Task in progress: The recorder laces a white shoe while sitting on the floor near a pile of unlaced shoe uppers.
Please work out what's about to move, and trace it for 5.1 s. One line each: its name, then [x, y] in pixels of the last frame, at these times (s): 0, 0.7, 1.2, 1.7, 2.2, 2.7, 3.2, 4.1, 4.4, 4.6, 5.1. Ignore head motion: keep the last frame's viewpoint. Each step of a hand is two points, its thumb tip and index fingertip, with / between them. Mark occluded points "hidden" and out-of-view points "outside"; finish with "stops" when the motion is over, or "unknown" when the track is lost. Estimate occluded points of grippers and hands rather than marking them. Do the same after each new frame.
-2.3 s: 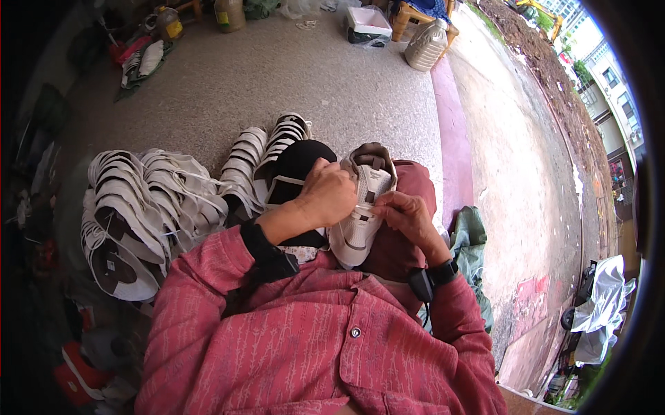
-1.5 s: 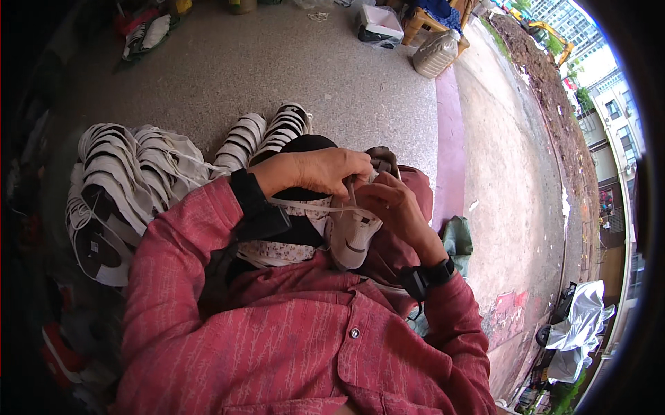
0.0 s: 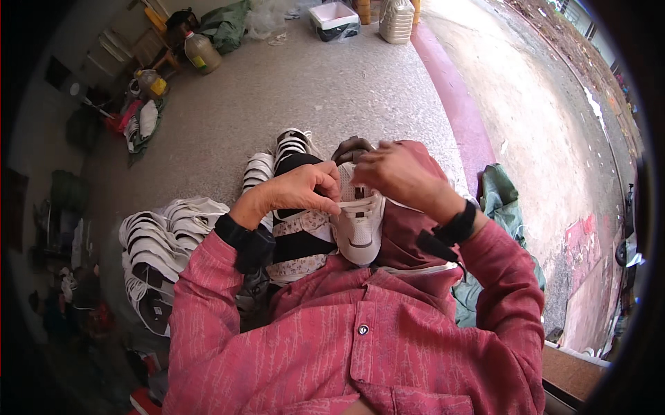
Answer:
white shoelace: [356, 203] [381, 175] [368, 184] [372, 194] [358, 197] [359, 200] [369, 197] stops
left hand: [336, 216]/[331, 208] [352, 203]/[357, 185] [353, 191]/[348, 187] [333, 162]/[339, 173] [130, 176]/[132, 176] [231, 182]/[244, 180] [345, 189]/[344, 186] [350, 194]/[350, 192] [355, 189]/[353, 187] [352, 193]/[352, 189] [351, 184]/[354, 153]
right hand: [366, 185]/[355, 180] [476, 123]/[478, 107] [413, 189]/[409, 205] [562, 183]/[557, 184] [542, 213]/[540, 205] [494, 186]/[489, 183] [408, 212]/[406, 212] unknown

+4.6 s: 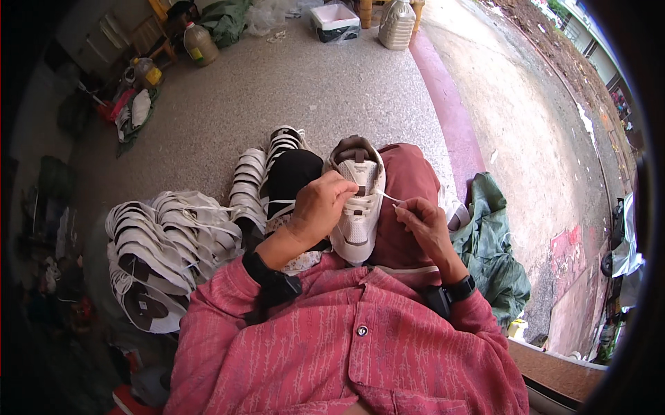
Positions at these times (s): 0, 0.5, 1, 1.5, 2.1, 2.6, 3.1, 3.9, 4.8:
white shoelace: [367, 196] [369, 197] [352, 200] [364, 208] [364, 207] [387, 190] [380, 191] [369, 191] [371, 190]
left hand: [351, 192]/[350, 188] [350, 183]/[355, 152] [347, 192]/[358, 160] [363, 196]/[371, 161] [362, 195]/[368, 162] [362, 168]/[359, 168] [349, 197]/[354, 165] [355, 194]/[362, 167] [353, 194]/[361, 168]
right hand: [400, 210]/[399, 212] [403, 210]/[400, 211] [378, 199]/[372, 189] [377, 194]/[379, 190] [379, 197]/[381, 194] [536, 149]/[539, 163] [452, 181]/[462, 158] [380, 203]/[373, 196] [378, 203]/[377, 197]

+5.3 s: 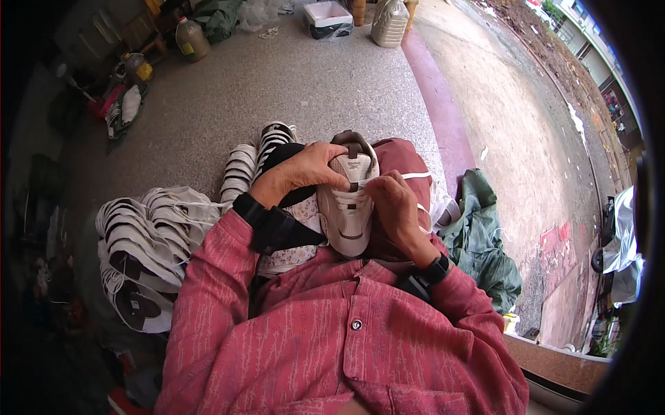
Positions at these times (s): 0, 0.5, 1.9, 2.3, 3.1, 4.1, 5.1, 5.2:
left hand: [347, 189]/[357, 166] [346, 189]/[355, 166] [172, 146]/[173, 145] [253, 205]/[259, 206] [341, 183]/[334, 183] [162, 215]/[168, 212] [322, 188]/[317, 191] [328, 201]/[322, 202]
right hand: [372, 189]/[372, 187] [364, 191]/[363, 187] [407, 176]/[405, 168] [384, 194]/[376, 191] [368, 189]/[368, 188] [478, 175]/[471, 171] [390, 180]/[387, 178] [381, 188]/[379, 187]

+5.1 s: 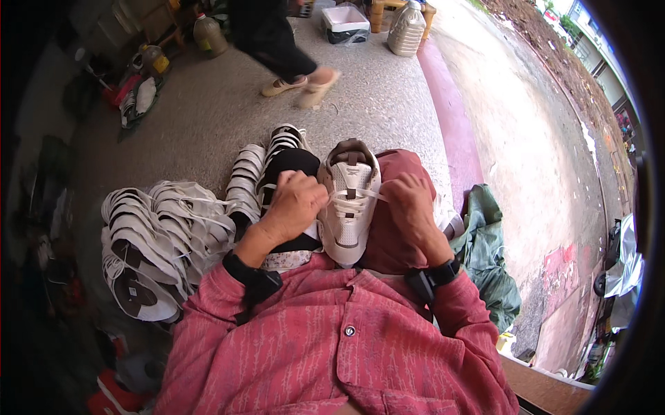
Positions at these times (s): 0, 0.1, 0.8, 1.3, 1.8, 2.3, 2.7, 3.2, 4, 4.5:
white shoelace: [350, 198] [350, 200] [351, 201] [352, 201] [347, 202] [339, 203] [368, 193] [367, 193] [364, 197] [361, 188]
left hand: [322, 195]/[317, 197] [327, 208]/[321, 208] [325, 193]/[322, 194] [332, 189]/[325, 192] [328, 191]/[334, 168] [328, 195]/[327, 177] [339, 201]/[336, 191] [338, 201]/[331, 194] [361, 189]/[363, 183] [297, 107]/[292, 106]
right hand: [391, 191]/[389, 189] [381, 199]/[379, 198] [377, 192]/[380, 195] [373, 195]/[379, 197] [372, 176]/[371, 168] [345, 189]/[340, 183] [398, 130]/[398, 132] [431, 116]/[423, 120] [379, 196]/[377, 178] [382, 190]/[376, 179]

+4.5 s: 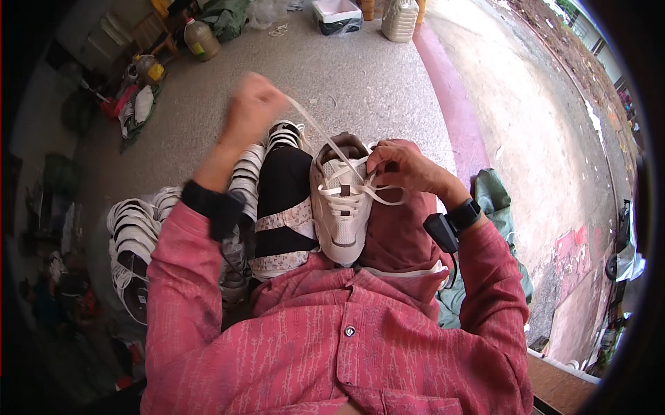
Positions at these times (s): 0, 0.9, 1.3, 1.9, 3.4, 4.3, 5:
left hand: [283, 106]/[279, 105] [345, 173]/[343, 162] [350, 174]/[342, 164] [337, 173]/[346, 160] [324, 206]/[325, 185] [336, 215]/[324, 208] [334, 165]/[340, 155]
right hand: [378, 184]/[371, 173] [380, 196]/[378, 196] [396, 190]/[395, 180] [420, 193]/[414, 184] [400, 190]/[393, 191] [384, 183]/[386, 194] [371, 142]/[379, 162]

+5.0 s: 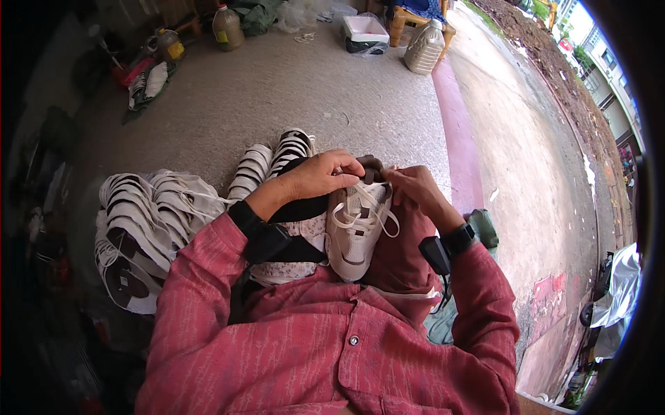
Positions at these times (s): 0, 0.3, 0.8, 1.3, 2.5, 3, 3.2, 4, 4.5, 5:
left hand: [355, 183]/[362, 175] [353, 191]/[359, 180] [358, 198]/[357, 184] [284, 179]/[281, 186] [329, 197]/[325, 196] [336, 192]/[327, 197] [340, 189]/[330, 193] [339, 194]/[342, 182] [345, 199]/[344, 186] [352, 208]/[348, 197]
right hand: [391, 168]/[393, 187] [390, 174]/[390, 183] [437, 181]/[425, 183] [457, 199]/[447, 193] [390, 204]/[386, 210] [396, 200]/[395, 208] [393, 198]/[392, 205] [364, 190]/[361, 183] [389, 169]/[388, 170] [393, 178]/[396, 179]

